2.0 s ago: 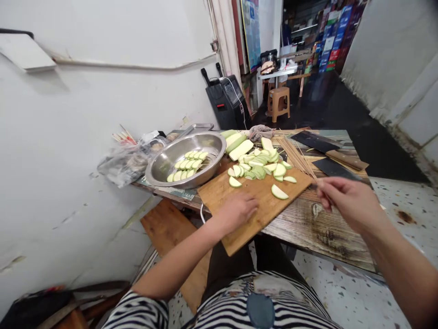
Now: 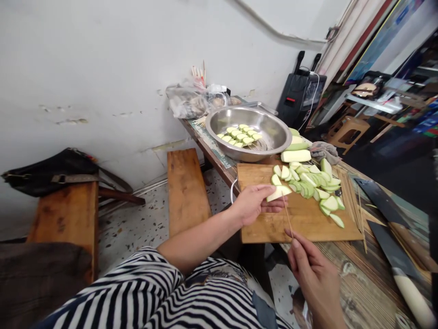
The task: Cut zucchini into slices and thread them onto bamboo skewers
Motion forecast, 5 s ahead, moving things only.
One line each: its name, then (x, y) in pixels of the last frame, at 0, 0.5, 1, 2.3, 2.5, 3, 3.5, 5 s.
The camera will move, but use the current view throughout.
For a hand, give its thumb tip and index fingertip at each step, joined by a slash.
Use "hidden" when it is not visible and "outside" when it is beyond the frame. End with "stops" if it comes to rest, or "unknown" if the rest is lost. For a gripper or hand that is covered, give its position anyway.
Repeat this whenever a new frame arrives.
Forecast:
narrow zucchini slice: (279, 193) (275, 190) (276, 192) (282, 191) (282, 192) (282, 193) (285, 193) (292, 211)
left hand: (274, 188)/(283, 191) (271, 184)/(280, 189) (273, 186)/(282, 190) (280, 184)/(285, 187) (279, 185)/(284, 188) (280, 186)/(285, 189) (283, 186)/(289, 189) (289, 208)/(288, 210)
right hand: (292, 243)/(286, 230) (291, 253)/(286, 238) unknown

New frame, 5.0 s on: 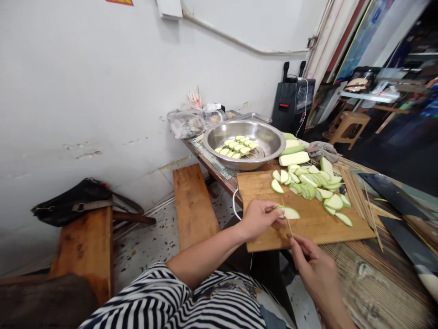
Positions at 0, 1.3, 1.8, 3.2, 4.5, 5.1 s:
bamboo skewer: (290, 228) (306, 232) (298, 219) (283, 224) (287, 230) (286, 226)
narrow zucchini slice: (290, 213) (257, 178) stops
half-moon zucchini slice: hidden (287, 180) hidden (274, 196) (279, 204) (280, 200)
left hand: (288, 210)/(288, 212) (286, 185)/(295, 181) (284, 192)/(296, 187) (273, 191)/(275, 191) (278, 199)/(282, 198) (278, 199)/(283, 197)
right hand: (290, 241)/(286, 236) (307, 243)/(298, 236) (302, 237)/(293, 229) (287, 243)/(279, 237) (292, 239)/(281, 242) (289, 246)/(285, 230)

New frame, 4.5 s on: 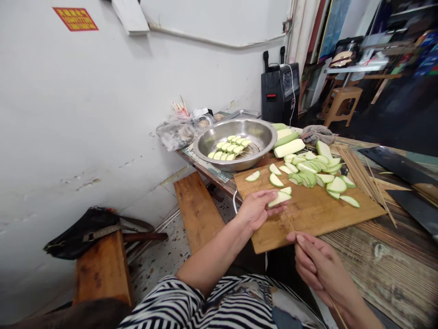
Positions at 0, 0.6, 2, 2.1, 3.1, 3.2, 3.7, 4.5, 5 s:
bamboo skewer: (291, 225) (291, 221) (290, 221) (290, 221) (289, 221) (292, 221) (300, 223) (314, 210) (297, 221)
half-moon zucchini slice: (279, 199) (279, 194) (282, 200) (282, 200) (279, 197) (279, 198) (296, 212) (318, 221) (303, 233)
half-moon zucchini slice: (286, 190) (286, 190) (286, 190) (286, 190) (286, 190) (286, 190) (286, 190) (280, 179) (274, 184)
left hand: (277, 194)/(281, 192) (277, 194)/(281, 191) (277, 196)/(284, 194) (277, 195)/(283, 194) (274, 192)/(279, 192) (275, 193)/(280, 194) (298, 207)/(301, 209) (284, 195)/(286, 193) (272, 182)/(272, 180)
right hand: (297, 234)/(287, 238) (296, 241)/(290, 225) (292, 233)/(288, 229) (291, 233)/(287, 230) (296, 237)/(289, 241) (298, 238)/(292, 240) (302, 236)/(294, 236) (319, 235)/(310, 233) (306, 248)/(295, 243)

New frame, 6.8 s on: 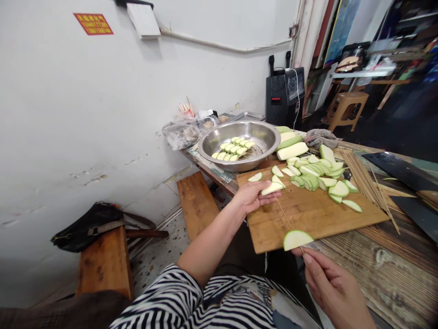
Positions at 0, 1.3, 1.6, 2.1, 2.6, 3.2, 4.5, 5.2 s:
bamboo skewer: (287, 220) (287, 221) (287, 221) (287, 218) (286, 218) (286, 218) (299, 220) (314, 218)
half-moon zucchini slice: (298, 239) (295, 236) (291, 235) (294, 233) (293, 231) (290, 231) (302, 227) (316, 225)
half-moon zucchini slice: (272, 188) (277, 193) (279, 193) (279, 192) (277, 194) (278, 195) (302, 213) (314, 212)
left hand: (270, 183)/(275, 185) (277, 186)/(280, 189) (277, 187)/(283, 189) (278, 186)/(283, 188) (277, 188)/(281, 189) (278, 190)/(282, 191) (301, 206)/(306, 209) unknown
right hand: (303, 257)/(291, 249) (296, 250)/(287, 249) (296, 246)/(287, 250) (294, 243)/(289, 247) (295, 239)/(289, 243) (295, 241)/(287, 247) (304, 238)/(297, 238) (318, 237)/(310, 238)

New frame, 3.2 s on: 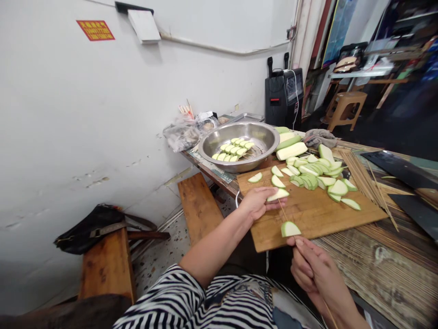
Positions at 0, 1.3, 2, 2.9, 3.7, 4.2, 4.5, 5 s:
bamboo skewer: (285, 217) (299, 219) (313, 217) (303, 222) (295, 225) stops
half-moon zucchini slice: (290, 229) (302, 225) (315, 224) (309, 236) (304, 244) (302, 243) (301, 241) (301, 235)
half-moon zucchini slice: (278, 195) (301, 211) (312, 210) (303, 217) (297, 226) (296, 226) (296, 225) (297, 219)
half-moon zucchini slice: (277, 182) (277, 182) hidden (282, 191) (279, 191) (282, 194) (284, 195) (285, 193)
left hand: (278, 190)/(281, 191) (301, 205)/(305, 207) unknown
right hand: (295, 239)/(288, 245) (304, 236)/(297, 237) (318, 235)/(310, 236) (313, 246)/(304, 247) (309, 261)/(300, 257) (304, 259)/(294, 255) (304, 258)/(295, 253) (303, 250)/(295, 247)

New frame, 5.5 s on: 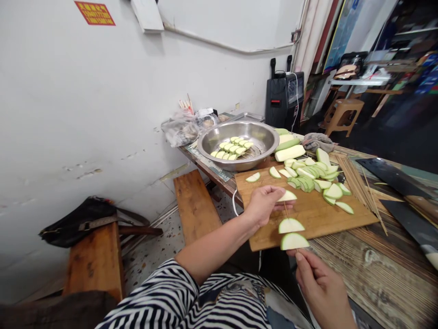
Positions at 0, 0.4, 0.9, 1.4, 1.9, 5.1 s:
bamboo skewer: (292, 231) (290, 231) (290, 230) (293, 222) (295, 237) (306, 222)
half-moon zucchini slice: (294, 241) (293, 241) (293, 239) (294, 229) (296, 224) (311, 243)
half-moon zucchini slice: (292, 226) (290, 226) (289, 224) (292, 215) (289, 209) (307, 228)
half-moon zucchini slice: (287, 196) (287, 200) (287, 205) (289, 203) (286, 197) (304, 214)
small zucchini slice: (274, 172) (274, 172) (274, 172) (274, 172) (274, 172) (278, 183)
left hand: (286, 190)/(285, 193) (286, 194)/(286, 196) (288, 200)/(287, 202) (284, 196)/(290, 196) (301, 217)/(304, 219) (278, 179)/(281, 175)
right hand: (294, 257)/(286, 253) (294, 257)/(286, 254) (293, 253)/(286, 250) (296, 250)/(290, 242) (295, 254)/(287, 251) (311, 261)/(305, 256)

